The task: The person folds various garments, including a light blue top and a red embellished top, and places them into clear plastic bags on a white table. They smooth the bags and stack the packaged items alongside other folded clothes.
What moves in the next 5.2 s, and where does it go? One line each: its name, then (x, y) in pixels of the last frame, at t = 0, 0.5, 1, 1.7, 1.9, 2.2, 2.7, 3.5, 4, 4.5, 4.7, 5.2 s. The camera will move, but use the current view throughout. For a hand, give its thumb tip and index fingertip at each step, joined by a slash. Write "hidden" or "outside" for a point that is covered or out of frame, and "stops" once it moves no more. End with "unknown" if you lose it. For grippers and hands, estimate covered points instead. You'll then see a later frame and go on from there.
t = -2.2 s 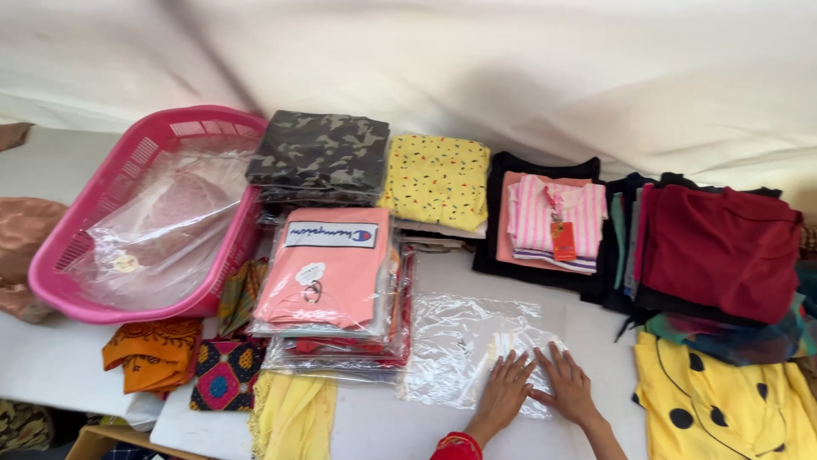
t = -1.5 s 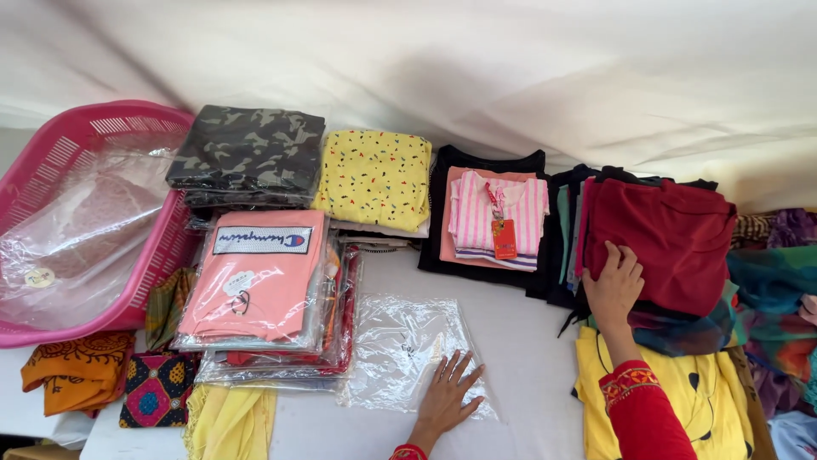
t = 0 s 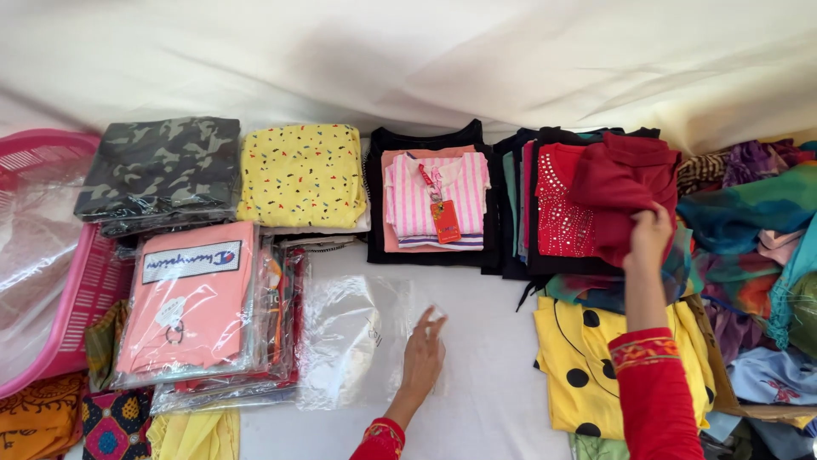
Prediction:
maroon garment: (623, 189) (624, 188) (626, 189) (621, 182) (615, 179) (612, 179) (624, 187) (620, 176) (616, 177) (615, 251) (528, 327) (459, 340)
left hand: (435, 342)/(440, 319) (442, 355)/(450, 332) (443, 354)/(451, 330) (443, 355)/(450, 331) (443, 356)/(451, 332) (443, 354)/(451, 332) (443, 353)/(450, 330) (443, 354)/(452, 331) (443, 356)/(452, 332) (459, 365)/(448, 330) (461, 365)/(447, 322) (413, 335)/(418, 324)
right hand: (638, 213)/(643, 199) (650, 198)/(669, 195) (641, 197)/(667, 202) (615, 196)/(648, 194) (578, 208)/(638, 190) (573, 208)/(633, 184) (592, 209)/(690, 223) (582, 212)/(644, 210) (579, 214)/(645, 199) (621, 265)/(613, 248) (549, 330)/(530, 318) (454, 330)/(466, 328)

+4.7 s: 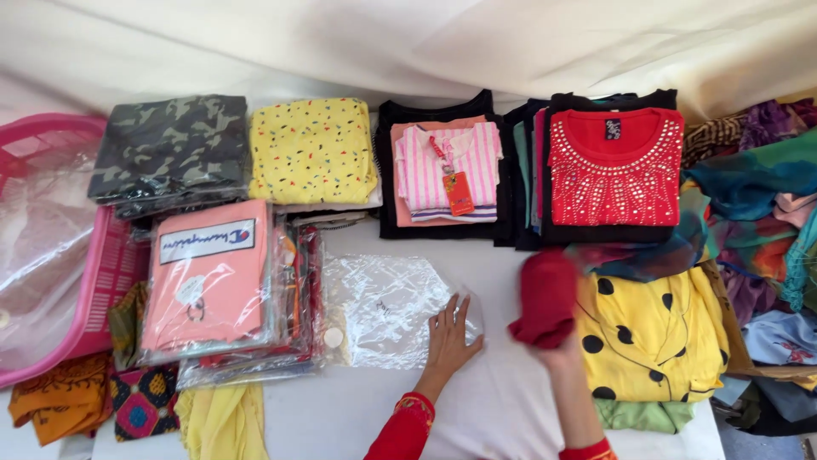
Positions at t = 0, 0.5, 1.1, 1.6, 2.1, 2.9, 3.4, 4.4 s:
maroon garment: (546, 298) (479, 312) (469, 317) (460, 313) (494, 312) (496, 335) (484, 330) (479, 323)
left hand: (481, 338)/(465, 296) (431, 310)/(435, 299) (437, 318)/(415, 297) (415, 309)/(403, 301) (466, 342)/(461, 314) (442, 321)/(444, 301) stops
right hand: (568, 300)/(549, 289) (472, 304)/(484, 302) (443, 364)/(445, 293) (447, 340)/(437, 290) (485, 333)/(483, 285) (495, 359)/(476, 314) (468, 346)/(458, 303) (481, 313)/(480, 289)

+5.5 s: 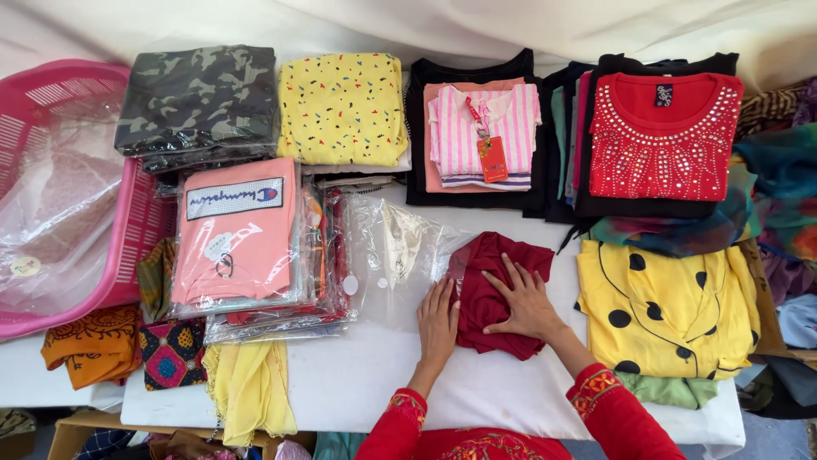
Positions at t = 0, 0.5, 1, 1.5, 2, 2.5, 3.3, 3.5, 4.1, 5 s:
maroon garment: (499, 294) (500, 308) (520, 281) (603, 283) (755, 270) (704, 258) (731, 246) stops
red embellished top: (664, 137) (664, 137) (664, 137) (664, 137) (664, 137) (664, 137) (664, 137) (671, 130) (693, 122) (691, 129)
clear plastic bag: (406, 262) (409, 264) (423, 268) (442, 270) (438, 270) (452, 267) (443, 269) stops
left hand: (457, 303)/(450, 281) (462, 304)/(453, 279) (498, 327)/(497, 307) (507, 335)/(502, 281) (503, 339)/(508, 285) (522, 335)/(514, 292) (507, 326)/(502, 295) stops
right hand: (483, 334)/(482, 270) (501, 310)/(503, 283) (588, 275)/(569, 273) (666, 278)/(647, 262) (788, 278)/(776, 256) (675, 268)/(715, 251) (613, 176)/(622, 159) (618, 170)/(627, 139) (726, 151)/(727, 135) (705, 138)/(725, 140)

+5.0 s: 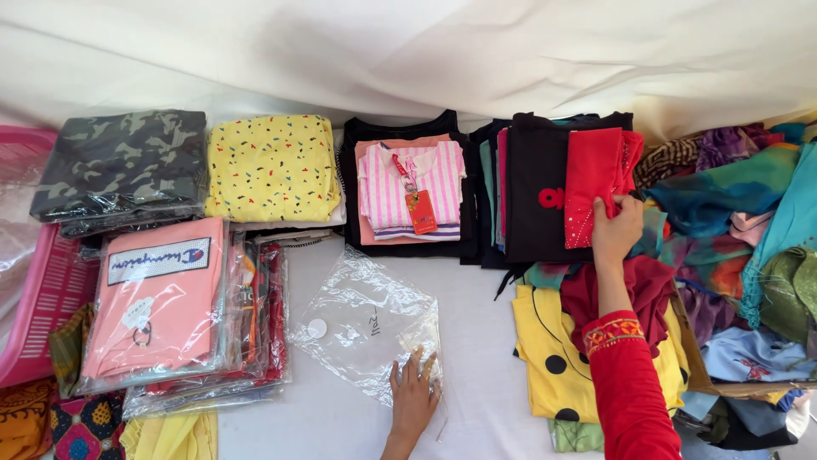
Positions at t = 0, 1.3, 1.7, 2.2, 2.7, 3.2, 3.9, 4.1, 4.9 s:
red embellished top: (599, 184) (597, 187) (594, 185) (597, 187) (599, 188) (599, 187) (591, 186) (583, 218) (449, 323)
left hand: (436, 381)/(431, 354) (434, 380)/(430, 352) (435, 381)/(430, 352) (435, 382)/(431, 352) (438, 380)/(430, 351) (436, 382)/(430, 352) (436, 380)/(417, 357) (442, 378)/(423, 341) (455, 416)/(451, 391)
right hand: (599, 198)/(615, 200) (590, 201)/(612, 199) (586, 199)/(602, 196) (586, 200)/(608, 195) (588, 204)/(599, 199) (583, 204)/(610, 197) (585, 201)/(616, 184) (571, 233)/(603, 213) (438, 334)/(458, 334)

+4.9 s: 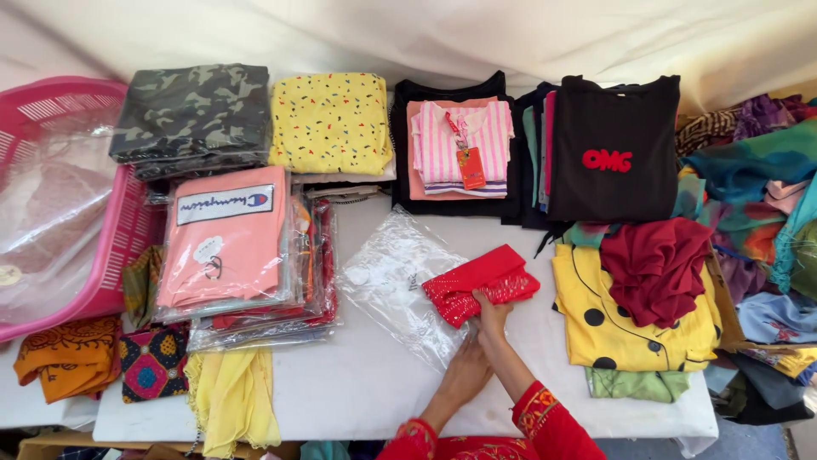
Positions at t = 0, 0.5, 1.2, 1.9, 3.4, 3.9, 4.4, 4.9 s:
red embellished top: (481, 285) (467, 295) (470, 287) (498, 292) (492, 340) (486, 319) stops
clear plastic bag: (408, 287) (403, 296) (411, 287) (417, 281) (416, 282) (417, 275) (418, 273) (416, 282)
left hand: (493, 363)/(490, 340) (438, 332)/(416, 320) (441, 297)/(429, 292) (458, 336)/(467, 313) (457, 309)/(465, 295) (465, 334)/(460, 305) (449, 350)/(464, 326) (472, 374)/(471, 350)
right hand: (477, 289)/(495, 290) (471, 312)/(481, 283) (472, 317)/(462, 274) (501, 288)/(503, 284) (490, 335)/(483, 322) (490, 311)/(489, 299) (497, 307)/(493, 294) (492, 306)/(490, 301)

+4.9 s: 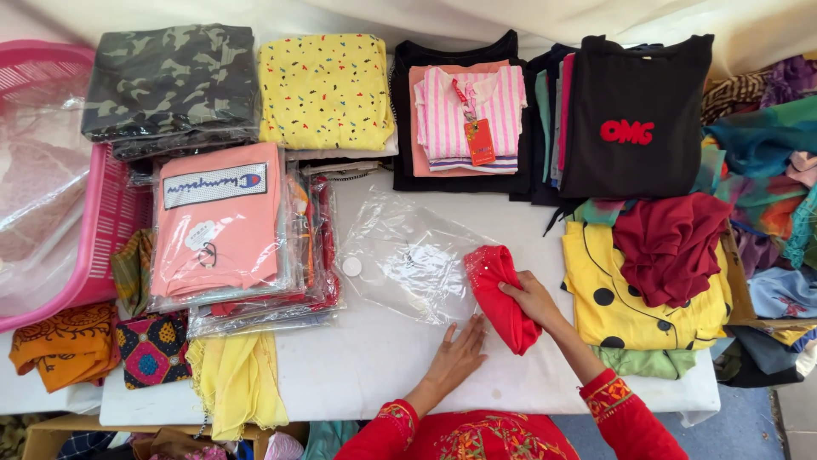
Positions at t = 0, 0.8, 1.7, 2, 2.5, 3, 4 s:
red embellished top: (502, 298) (480, 307) (491, 303) (494, 303) (486, 295) (436, 277) (437, 260)
left hand: (481, 352)/(480, 329) (483, 356)/(483, 347) (483, 299)/(477, 277) (475, 275)/(477, 257) (484, 284)/(486, 269) (488, 291)/(496, 273) (428, 311)/(406, 297)
right hand: (502, 284)/(499, 279) (487, 298)/(492, 261) (511, 288)/(519, 270) (521, 278)/(524, 270) (475, 295)/(472, 278) (419, 288)/(414, 262) (442, 275)/(441, 236)

